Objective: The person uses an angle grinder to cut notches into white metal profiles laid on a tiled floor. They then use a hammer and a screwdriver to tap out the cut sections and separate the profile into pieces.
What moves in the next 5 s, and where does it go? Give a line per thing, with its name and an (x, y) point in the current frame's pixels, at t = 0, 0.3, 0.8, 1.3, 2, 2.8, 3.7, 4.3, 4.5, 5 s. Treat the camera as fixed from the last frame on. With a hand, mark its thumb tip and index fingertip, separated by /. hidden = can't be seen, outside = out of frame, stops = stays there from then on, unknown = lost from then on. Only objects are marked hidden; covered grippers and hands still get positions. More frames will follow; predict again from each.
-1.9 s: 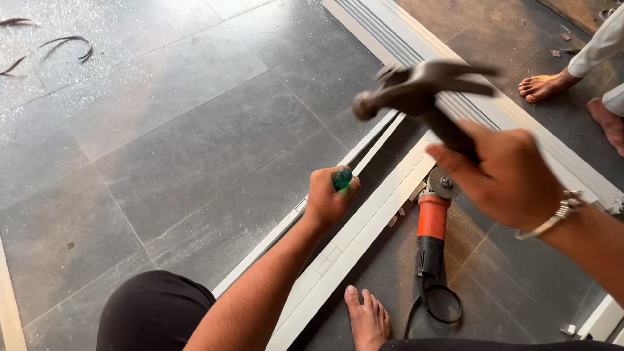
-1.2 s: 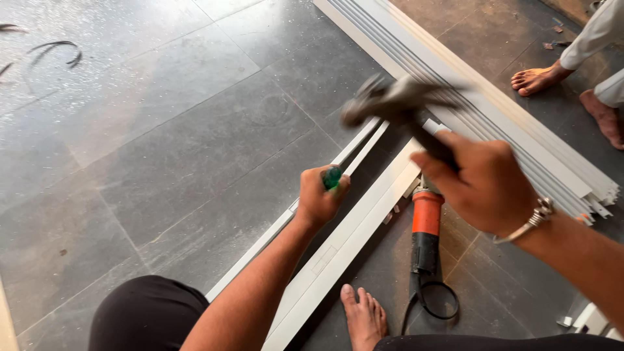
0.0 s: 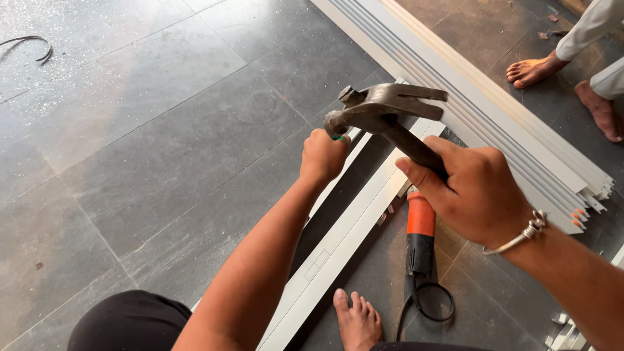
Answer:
claw hammer: (398, 132) (412, 130) (423, 140) (425, 145) (410, 123) (389, 129) (430, 111) (454, 84) (382, 142) (449, 86)
green-handled screwdriver: (336, 139) (332, 145) (254, 256) (243, 248) (285, 162) (302, 175) (317, 173) (309, 176) (316, 177) (317, 173)
white metal profile: (336, 175) (336, 175) (313, 224) (328, 208) stops
left hand: (346, 137)/(339, 148) (340, 154)/(330, 162) (291, 237)/(294, 237) (281, 219)/(267, 207) (310, 151)/(294, 180) (323, 163)/(311, 189) (332, 165)/(322, 184) (327, 167)/(319, 187) (331, 169)/(318, 187) (335, 164)/(325, 181)
right hand: (402, 163)/(427, 173) (411, 163)/(439, 180) (421, 175)/(440, 184) (432, 181)/(451, 192) (416, 160)/(436, 168) (406, 165)/(422, 168) (412, 144)/(413, 157) (434, 146)/(441, 164) (409, 171)/(429, 168) (444, 135)/(453, 144)

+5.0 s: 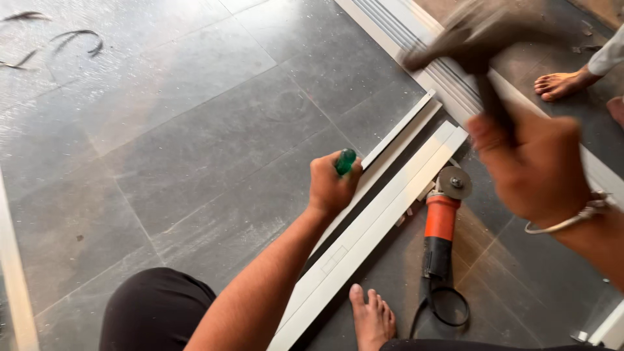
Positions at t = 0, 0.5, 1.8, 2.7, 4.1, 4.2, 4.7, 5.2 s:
claw hammer: (483, 83) (423, 134) (413, 139) (414, 233) (484, 245) stops
green-handled screwdriver: (343, 166) (338, 168) (349, 165) (392, 221) (480, 241) stops
white metal profile: (371, 158) (371, 158) (371, 158) (371, 158) (371, 158) (371, 158) (356, 201) (360, 202)
white metal profile: (359, 193) (359, 193) (359, 193) (359, 193) (336, 215) (337, 213) (331, 208) (331, 210)
white metal profile: (334, 256) (334, 256) (334, 256) (334, 256) (338, 253) (337, 252) (341, 245) (336, 220)
left hand: (361, 158)/(350, 174) (354, 162)/(344, 177) (368, 157)/(355, 170) (395, 178)/(390, 177) (298, 248)/(299, 234) (293, 248)/(298, 233) (296, 235)/(273, 207) (300, 240)/(289, 219)
right hand: (476, 130)/(482, 141) (426, 152)/(431, 156) (418, 166)/(441, 181) (397, 242)/(403, 248) (340, 246)/(339, 224) (340, 244)/(339, 223) (342, 250)/(340, 233) (339, 213)/(334, 209)

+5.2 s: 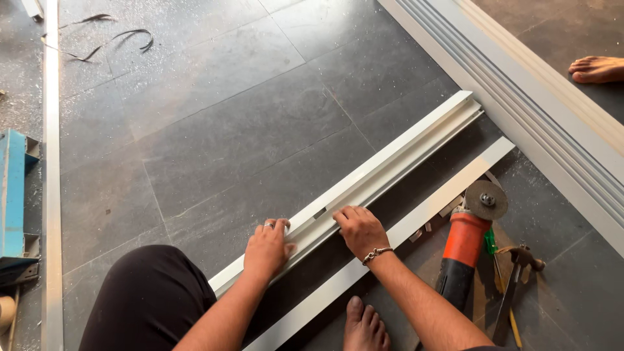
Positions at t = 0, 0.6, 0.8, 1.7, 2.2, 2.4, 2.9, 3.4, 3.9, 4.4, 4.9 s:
white metal profile: (314, 207) (315, 200) (315, 200) (316, 205) (316, 205) (316, 205) (318, 206) (316, 204) (308, 161) (278, 19) outside
white metal profile: (322, 214) (329, 219) (330, 219) (325, 214) (322, 213) (321, 213) (325, 214) (324, 214) (316, 169) (281, 36) outside
white metal profile: (331, 226) (339, 237) (340, 243) (329, 223) (322, 221) (322, 220) (325, 222) (324, 221) (311, 178) (280, 65) outside
white metal profile: (356, 269) (356, 269) (356, 269) (356, 269) (347, 251) (333, 242) (342, 235) (334, 236) (324, 189) (270, 50) hidden
left hand: (296, 243)/(288, 219) (293, 241)/(294, 224) (303, 252)/(288, 236) (306, 255)/(287, 206) (297, 251)/(288, 213) (300, 246)/(288, 211) (307, 271)/(290, 213) (293, 263)/(277, 208) (278, 211)/(265, 177) (233, 107)/(205, 43) outside
right hand: (343, 220)/(338, 215) (350, 227)/(347, 226) (351, 240)/(352, 231) (333, 223)/(330, 199) (357, 241)/(340, 235) (339, 232)/(327, 228) (353, 232)/(355, 214) (336, 222)/(347, 207) (401, 245)/(408, 230) (383, 158)/(385, 133) outside

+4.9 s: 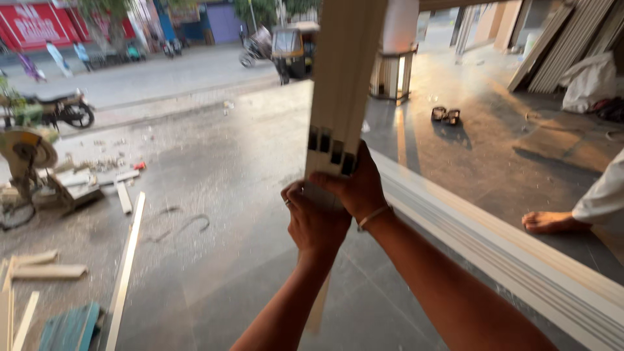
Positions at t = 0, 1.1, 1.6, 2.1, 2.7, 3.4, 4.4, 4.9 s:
white metal profile: (314, 139) (329, 159) (339, 175) (359, 161) (350, 211) (345, 288) stops
white metal profile: (325, 142) (343, 158) (352, 173) (373, 158) (358, 209) (351, 286) stops
white metal profile: (336, 151) (358, 157) (365, 171) (388, 156) (366, 207) (357, 285) stops
white metal profile: (348, 163) (373, 158) (379, 175) (401, 156) (374, 207) (363, 285) stops
small white metal offcuts: hidden (331, 339) (331, 339) (331, 339) (331, 339) (331, 339) outside hidden
left hand: (346, 194)/(304, 180) (388, 202)/(357, 165) (392, 229)/(365, 199) (413, 213)/(385, 181) (393, 258)/(381, 252) (379, 322)/(372, 329) (236, 346)/(221, 344) (372, 326)/(353, 321)

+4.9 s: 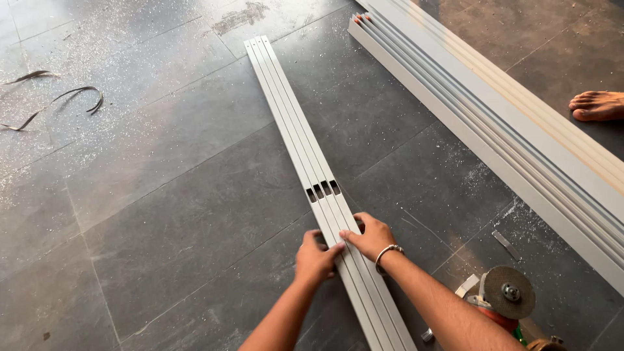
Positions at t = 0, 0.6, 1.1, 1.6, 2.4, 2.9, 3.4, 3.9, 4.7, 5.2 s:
white metal profile: (311, 195) (298, 194) (296, 188) (290, 187) (274, 184) (264, 176) (266, 175) (270, 193) (271, 229) (268, 229)
white metal profile: (318, 191) (312, 188) (314, 186) (310, 186) (293, 183) (287, 183) (288, 183) (292, 193) (285, 212) (286, 211)
white metal profile: (326, 188) (318, 178) (319, 176) (320, 176) (312, 177) (312, 177) (312, 177) (312, 177) (312, 177) (304, 196)
white metal profile: (334, 187) (325, 177) (331, 174) (326, 176) (349, 161) (334, 167) (328, 166) (337, 186) (314, 198) (316, 198)
left hand: (345, 244)/(321, 232) (329, 240)/(300, 211) (346, 228)/(336, 201) (336, 238)/(321, 203) (333, 233)/(314, 200) (330, 235)/(326, 206) (333, 239)/(318, 204) (349, 272)/(327, 228) outside/(325, 301) (350, 316)/(333, 273)
right hand: (336, 230)/(352, 212) (325, 217)/(340, 199) (337, 201)/(342, 189) (325, 221)/(340, 196) (357, 200)/(364, 183) (345, 203)/(351, 190) (334, 225)/(348, 192) outside/(411, 309) outside outside/(400, 329)

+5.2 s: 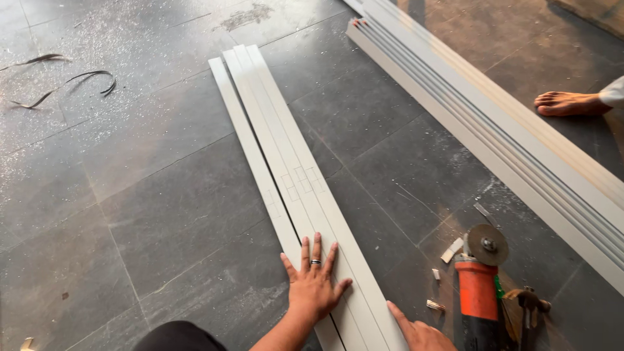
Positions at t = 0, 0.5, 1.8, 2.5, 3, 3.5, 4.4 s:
orange and black angle grinder: (479, 291) (479, 291) (473, 288) (428, 246) (417, 242) (394, 252) (332, 220)
left hand: (350, 280)/(333, 244) (355, 285)/(339, 245) (382, 303)/(369, 270) (400, 320)/(401, 279) (418, 335)/(387, 274) (396, 337)/(405, 297) (314, 228)/(326, 219)
right hand: (397, 336)/(392, 299) outside/(401, 304) (454, 283)/(465, 284) (412, 244)/(420, 247) (395, 248)/(420, 242) (399, 237)/(375, 232) (306, 217)/(312, 218)

